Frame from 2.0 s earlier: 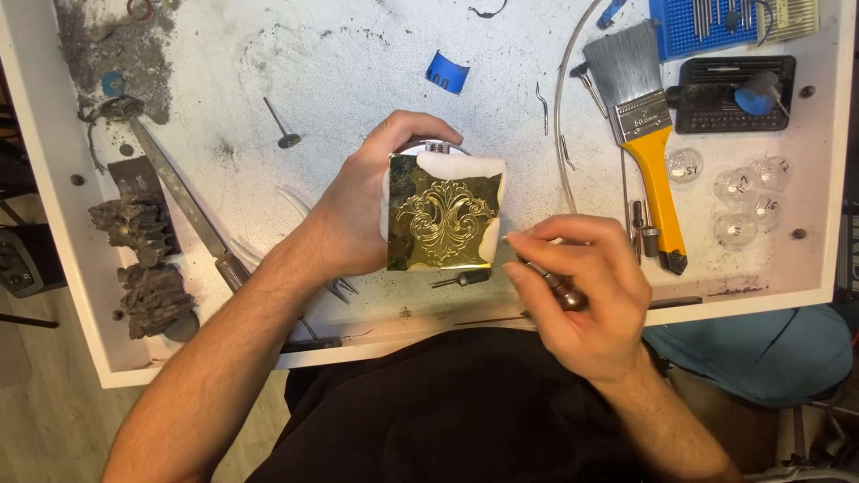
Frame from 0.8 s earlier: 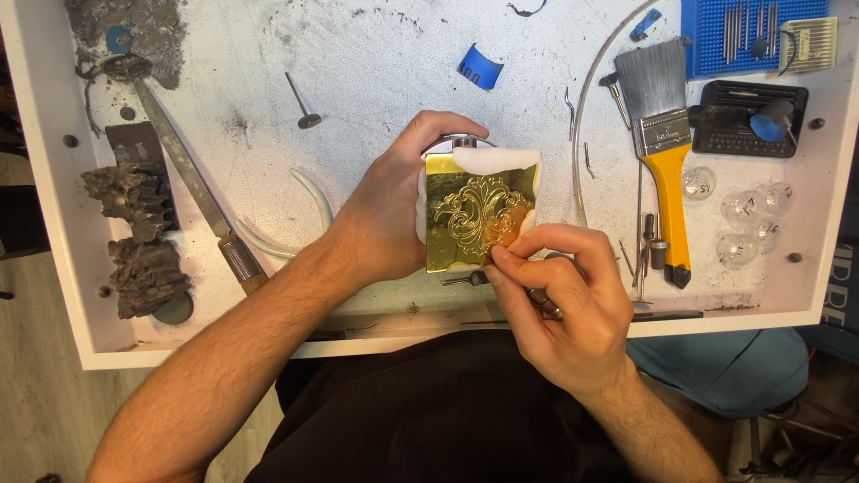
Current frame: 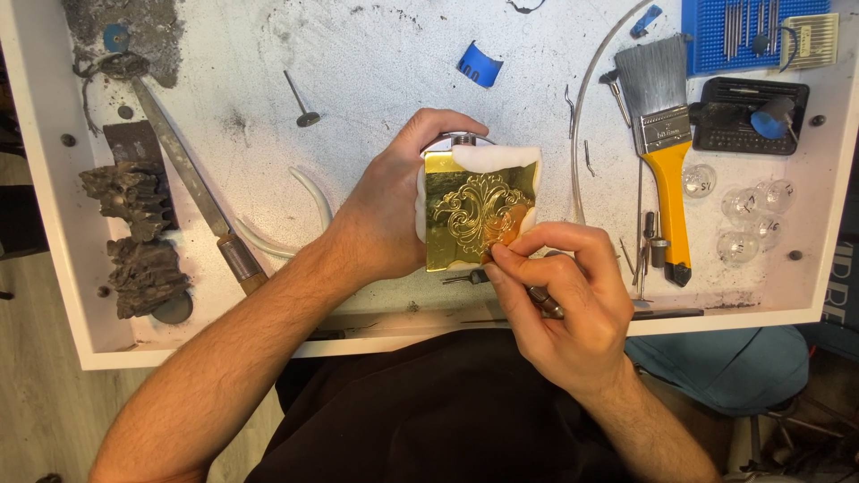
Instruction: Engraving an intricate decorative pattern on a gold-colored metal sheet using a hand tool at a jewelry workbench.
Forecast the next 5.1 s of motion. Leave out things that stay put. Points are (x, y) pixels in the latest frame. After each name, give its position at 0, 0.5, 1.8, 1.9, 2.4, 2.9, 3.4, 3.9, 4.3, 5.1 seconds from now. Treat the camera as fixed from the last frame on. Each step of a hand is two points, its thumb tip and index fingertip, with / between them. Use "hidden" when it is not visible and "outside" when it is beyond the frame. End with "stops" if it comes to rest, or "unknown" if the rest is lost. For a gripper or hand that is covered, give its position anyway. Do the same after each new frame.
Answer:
engraved gold sheet mounted on a rotating vise: (479, 211) (477, 210) (471, 211) (470, 212) (469, 208) (469, 206) (467, 206) (466, 207) (468, 211) (458, 242)
hand graver with round wooden handle: (533, 291) (532, 290) (596, 266) (597, 266) (601, 271) (603, 276) (608, 275) (605, 273) (605, 269) (585, 275)
left hand: (487, 258)/(483, 137) (495, 232)/(492, 189) (498, 231)/(498, 150) (501, 233)/(494, 138) (472, 269)/(448, 125) (411, 238)/(476, 137) (485, 238)/(541, 143) (489, 227)/(525, 154) (486, 226)/(523, 160) (459, 268)/(504, 186)
right hand: (497, 262)/(507, 263) (496, 261)/(507, 263) (573, 251)/(583, 242) (576, 251)/(585, 241) (579, 256)/(590, 247) (575, 259)/(587, 248) (581, 256)/(593, 245) (575, 256)/(588, 244) (575, 254)/(586, 241) (545, 259)/(558, 252)

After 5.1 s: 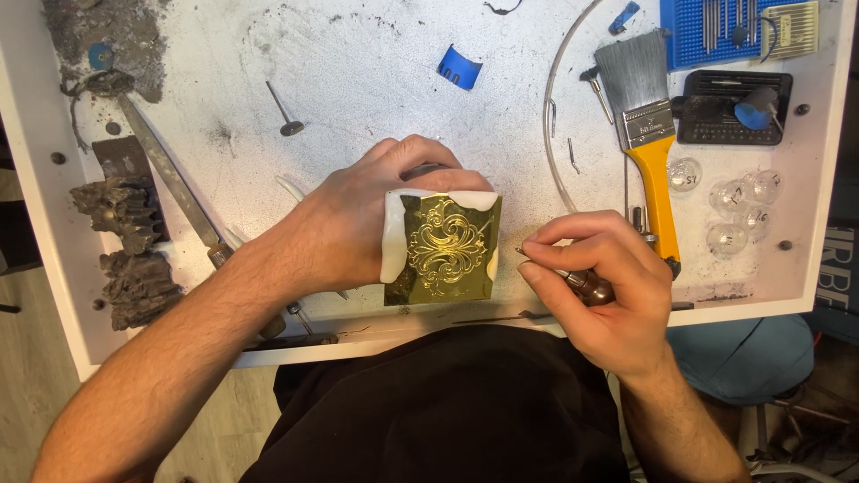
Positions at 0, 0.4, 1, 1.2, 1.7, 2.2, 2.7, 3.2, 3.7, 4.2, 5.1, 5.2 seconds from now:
engraved gold sheet mounted on a rotating vise: (442, 247) (441, 253) (438, 252) (441, 253) (440, 253) (438, 253) (440, 252) (437, 255) (439, 261) (437, 271) stops
hand graver with round wooden handle: (565, 276) (543, 284) (536, 289) (536, 293) (543, 295) (547, 296) (546, 298) (530, 309) (529, 311) (531, 307) stops
left hand: (443, 273)/(484, 190) (455, 278)/(481, 207) (449, 273)/(478, 199) (445, 280)/(498, 211) (436, 276)/(504, 213) (417, 248)/(522, 221) (417, 259)/(518, 217) (449, 276)/(481, 195) (458, 264)/(481, 204) (464, 279)/(467, 203) (467, 267)/(464, 230) (467, 269)/(464, 226)
right hand: (526, 262)/(537, 255) (497, 274)/(503, 255) (492, 281)/(500, 264) (492, 286)/(500, 270) (500, 286)/(508, 271) (508, 286)/(516, 275) (506, 285)/(516, 272) (492, 286)/(500, 268) (492, 286)/(497, 275) (494, 278)/(500, 273) stops

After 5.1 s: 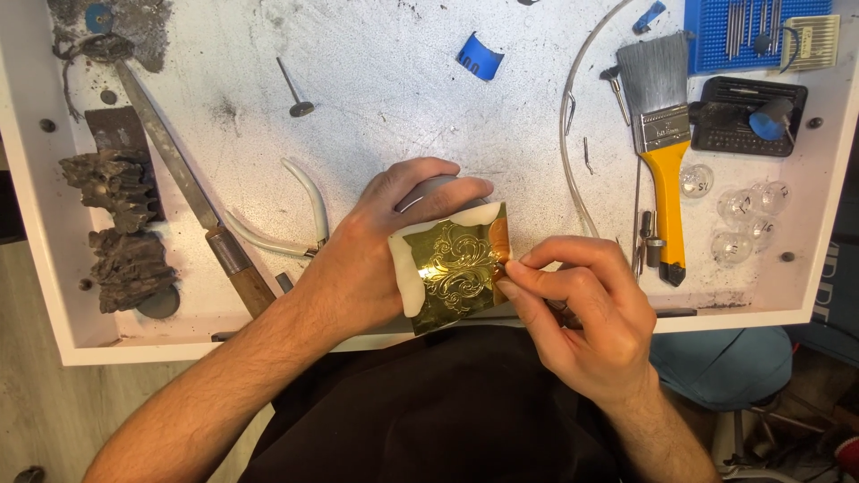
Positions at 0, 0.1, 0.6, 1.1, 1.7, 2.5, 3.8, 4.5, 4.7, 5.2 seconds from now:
left hand: (484, 264)/(484, 225) (485, 266)/(485, 221) (481, 268)/(478, 196) (484, 258)/(482, 195) (484, 261)/(482, 198) (479, 265)/(487, 198) (468, 274)/(489, 200) stops
right hand: (507, 276)/(521, 269) (506, 276)/(520, 268) (509, 277)/(523, 266) (510, 275)/(519, 269) (513, 284)/(515, 273) (508, 283)/(520, 277) (509, 279)/(532, 286) (501, 276)/(528, 277) (502, 281)/(520, 279) (504, 284)/(519, 281)

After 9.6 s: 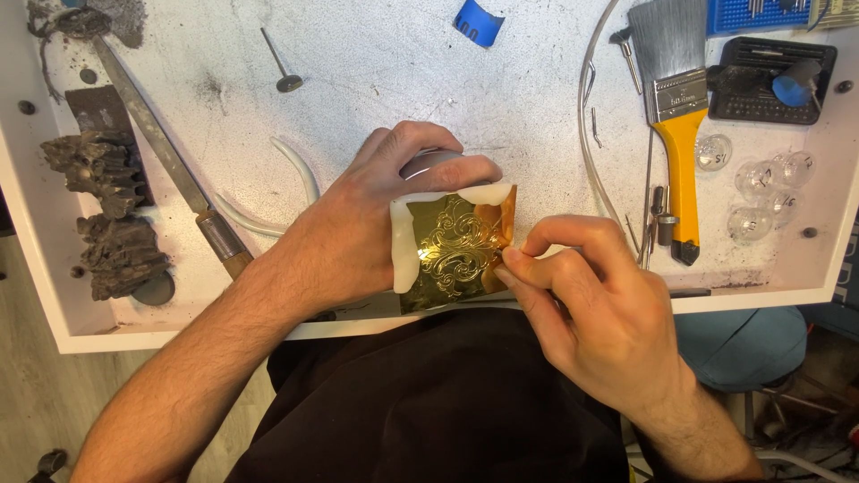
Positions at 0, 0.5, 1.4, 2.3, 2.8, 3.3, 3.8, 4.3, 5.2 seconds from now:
left hand: (471, 255)/(490, 180) (475, 263)/(491, 180) (472, 259)/(492, 182) (469, 250)/(493, 179) (468, 254)/(494, 179) (472, 251)/(494, 180) (465, 249)/(493, 180) (437, 241)/(492, 177) (479, 266)/(492, 182)

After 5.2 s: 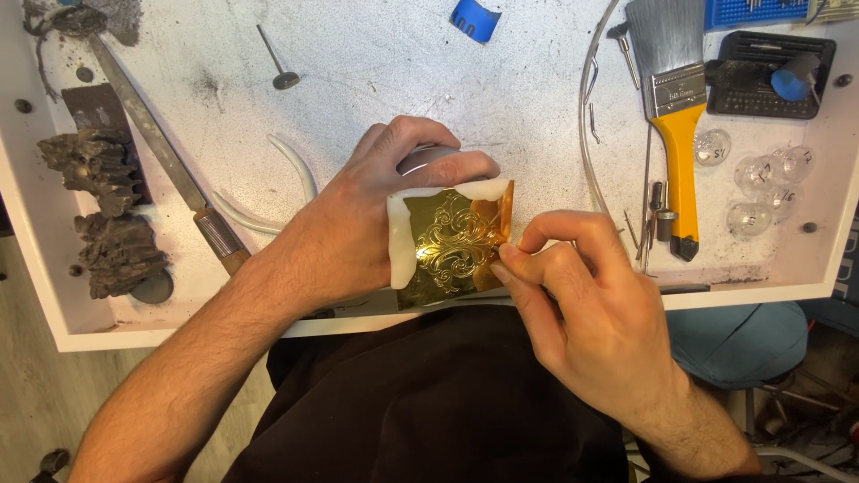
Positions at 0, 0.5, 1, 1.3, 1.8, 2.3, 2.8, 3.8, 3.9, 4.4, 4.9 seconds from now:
left hand: (476, 261)/(489, 176) (473, 251)/(489, 173) (471, 250)/(491, 175) (473, 254)/(491, 176) (466, 249)/(493, 179) (471, 254)/(494, 179) (470, 261)/(492, 184) (471, 253)/(491, 182) (475, 254)/(491, 180) (461, 243)/(493, 177) (467, 247)/(492, 180)

